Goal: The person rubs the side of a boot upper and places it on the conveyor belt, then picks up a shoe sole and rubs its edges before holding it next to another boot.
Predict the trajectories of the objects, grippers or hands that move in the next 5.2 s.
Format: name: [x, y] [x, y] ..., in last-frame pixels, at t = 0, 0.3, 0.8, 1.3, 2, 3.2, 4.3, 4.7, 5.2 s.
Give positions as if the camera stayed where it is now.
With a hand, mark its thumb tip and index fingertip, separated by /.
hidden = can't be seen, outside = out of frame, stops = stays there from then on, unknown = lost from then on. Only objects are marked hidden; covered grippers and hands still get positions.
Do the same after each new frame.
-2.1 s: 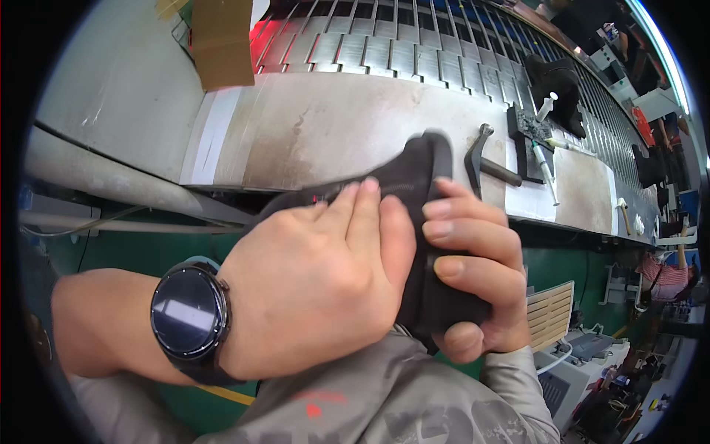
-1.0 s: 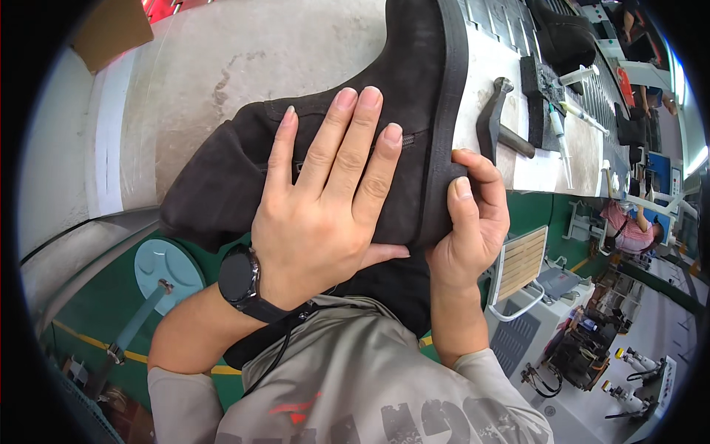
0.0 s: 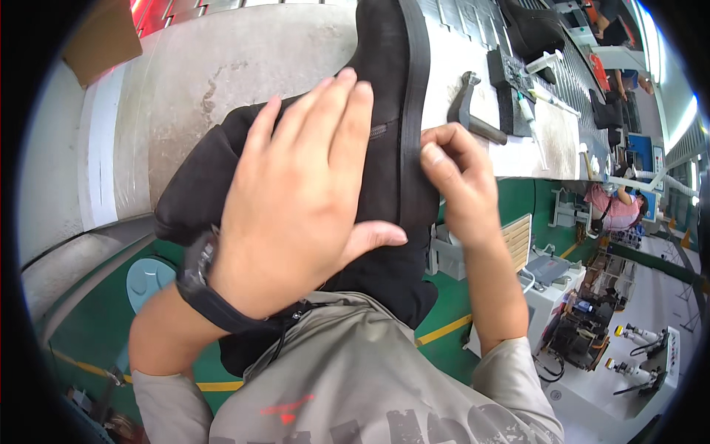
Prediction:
black zippered boot with sole: [375, 144] [373, 133] [379, 135] [391, 137] [375, 132] [344, 168] [327, 110] [352, 109] [339, 103]
left hand: [377, 232]/[369, 80] [391, 192]/[352, 43] [394, 197]/[355, 40] [397, 197]/[355, 44] [405, 158]/[357, 42] [405, 108]/[349, 47] [333, 19]/[293, 39] [340, 22]/[295, 49] [330, 11]/[286, 40]
right hand: [418, 148]/[418, 144] [402, 135]/[418, 150] [392, 117]/[443, 148] [407, 122]/[442, 146] [393, 97]/[419, 118] outside outside outside/[335, 6] [399, 173]/[423, 93]

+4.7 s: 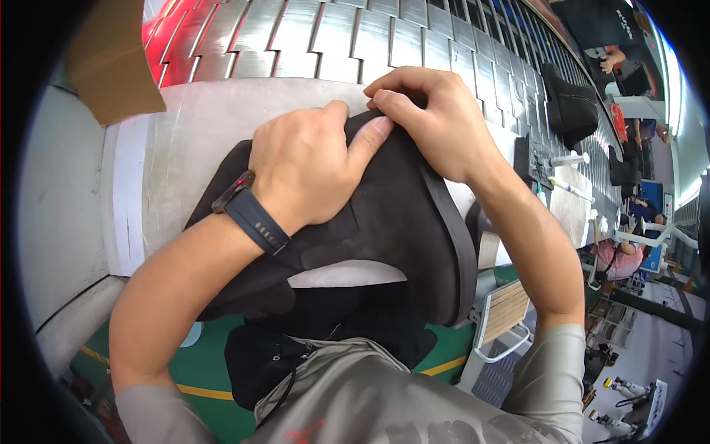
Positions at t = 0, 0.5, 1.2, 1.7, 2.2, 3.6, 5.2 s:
black zippered boot with sole: [383, 216] [372, 211] [366, 205] [368, 211] [373, 191] [358, 196] [359, 185]
left hand: [382, 122]/[333, 137] [373, 109]/[326, 124] [362, 93]/[334, 85] [376, 116]/[337, 117] [383, 99]/[347, 111] [315, 117]/[305, 115] [362, 92]/[337, 97]
right hand: [386, 94]/[378, 94] [415, 285]/[448, 206] [401, 299]/[461, 245] [435, 298]/[491, 256] [434, 262]/[466, 213] [410, 294]/[441, 224] [437, 266]/[457, 212]

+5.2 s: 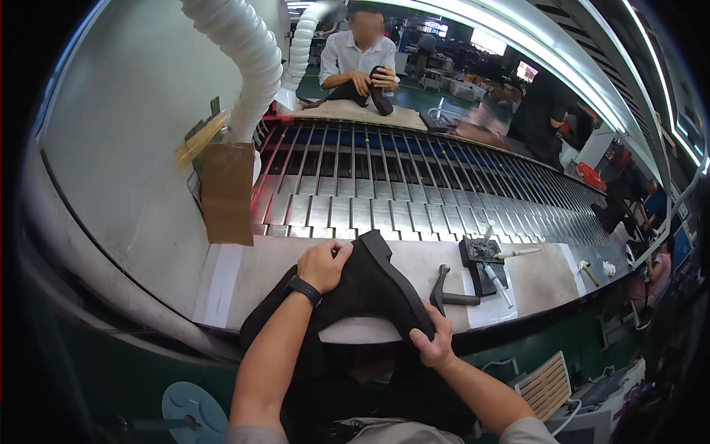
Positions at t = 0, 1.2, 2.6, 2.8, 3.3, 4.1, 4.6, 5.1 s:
black zippered boot with sole: [355, 291] [355, 291] [396, 235] [431, 247] [445, 288] [400, 299] [352, 316] [354, 319]
left hand: [349, 241]/[339, 249] [340, 242]/[331, 247] [395, 247]/[370, 199] [418, 291]/[407, 226] [430, 343]/[421, 286] [391, 341]/[392, 319] [378, 347]/[378, 314] [379, 343]/[382, 311]
right hand: [412, 329]/[417, 294] [402, 333]/[412, 292] [450, 194]/[413, 189] [459, 218]/[432, 207] [488, 300]/[456, 265] [437, 349]/[436, 318] [407, 342]/[416, 312] [420, 342]/[427, 325]

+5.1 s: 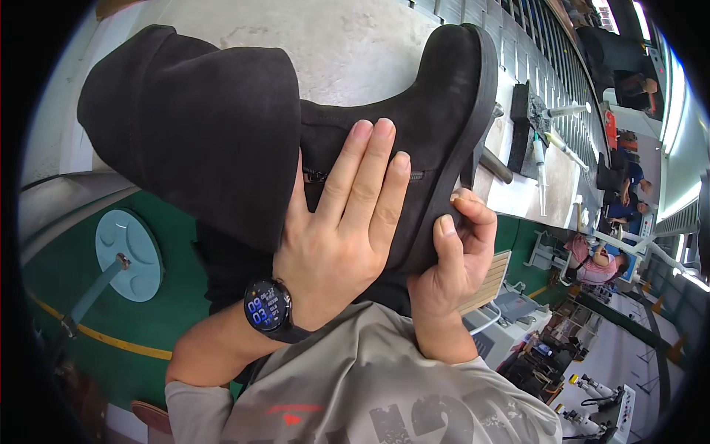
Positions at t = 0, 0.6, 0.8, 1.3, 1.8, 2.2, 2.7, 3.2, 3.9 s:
black zippered boot with sole: [338, 144] [344, 141] [346, 139] [347, 139] [352, 147] [343, 159] [418, 50] outside outside
left hand: [370, 199]/[403, 146] [368, 198]/[399, 148] [376, 202]/[397, 151] [393, 254]/[397, 152] [391, 260]/[408, 185] [297, 223]/[220, 179] unknown
right hand: [437, 221]/[459, 196] [441, 170]/[459, 177] [446, 153]/[457, 169] [445, 142]/[462, 150] [444, 0]/[419, 34] [459, 4]/[427, 32] [497, 59]/[481, 52] [469, 75]/[477, 65] [449, 75]/[446, 79]

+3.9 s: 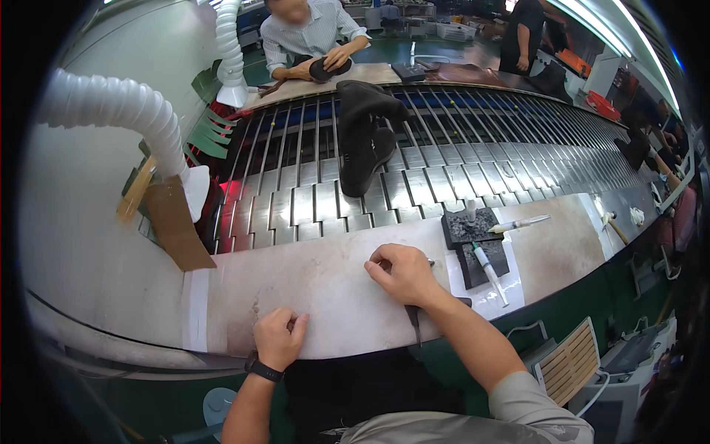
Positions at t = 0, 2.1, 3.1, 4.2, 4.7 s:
black rubber shoe sole: hidden hidden hidden [214, 198] [268, 212]
left hand: [308, 311]/[297, 319] [292, 315]/[282, 329] [292, 317]/[281, 329] [226, 222]/[203, 217] [259, 236]/[242, 227]
right hand: [368, 263]/[375, 262] [344, 270]/[354, 267] [339, 273]/[350, 269] [337, 278]/[345, 272] [335, 276]/[344, 269]

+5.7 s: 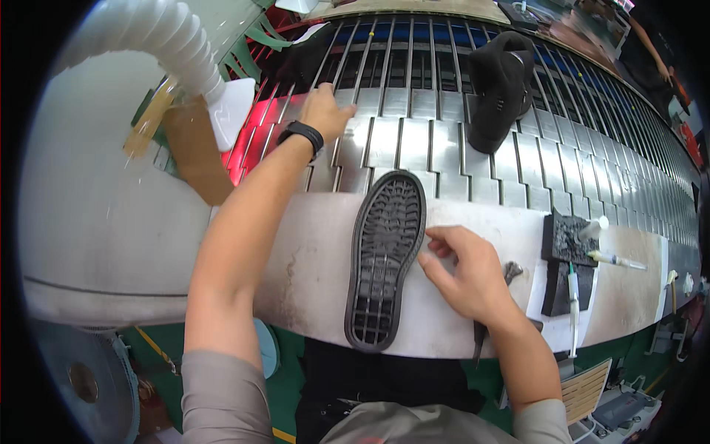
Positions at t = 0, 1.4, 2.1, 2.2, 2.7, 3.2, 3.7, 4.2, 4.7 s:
black rubber shoe sole: [386, 258] [386, 258] [386, 258] [386, 258] [386, 258] [386, 258] [386, 258] [382, 346] [371, 411]
black boot upper without sole: [311, 55] [303, 56] [380, 370] [416, 380] [468, 381] [438, 398] [451, 372] [466, 356] [482, 357]
left hand: [351, 103]/[328, 83] [236, 88]/[201, 62] [340, 443]/[365, 397] [370, 432]/[397, 396] [432, 408]/[430, 399] [429, 424]/[426, 370] [449, 352]/[453, 289] [365, 261]/[380, 250] [330, 370]/[388, 358]
right hand: [423, 257]/[430, 232] [415, 255]/[423, 240] [376, 395]/[362, 364] [380, 396]/[369, 367] [428, 406]/[433, 374] [438, 370]/[415, 357] [459, 363]/[432, 358] [449, 366]/[431, 369] [458, 365]/[440, 358]

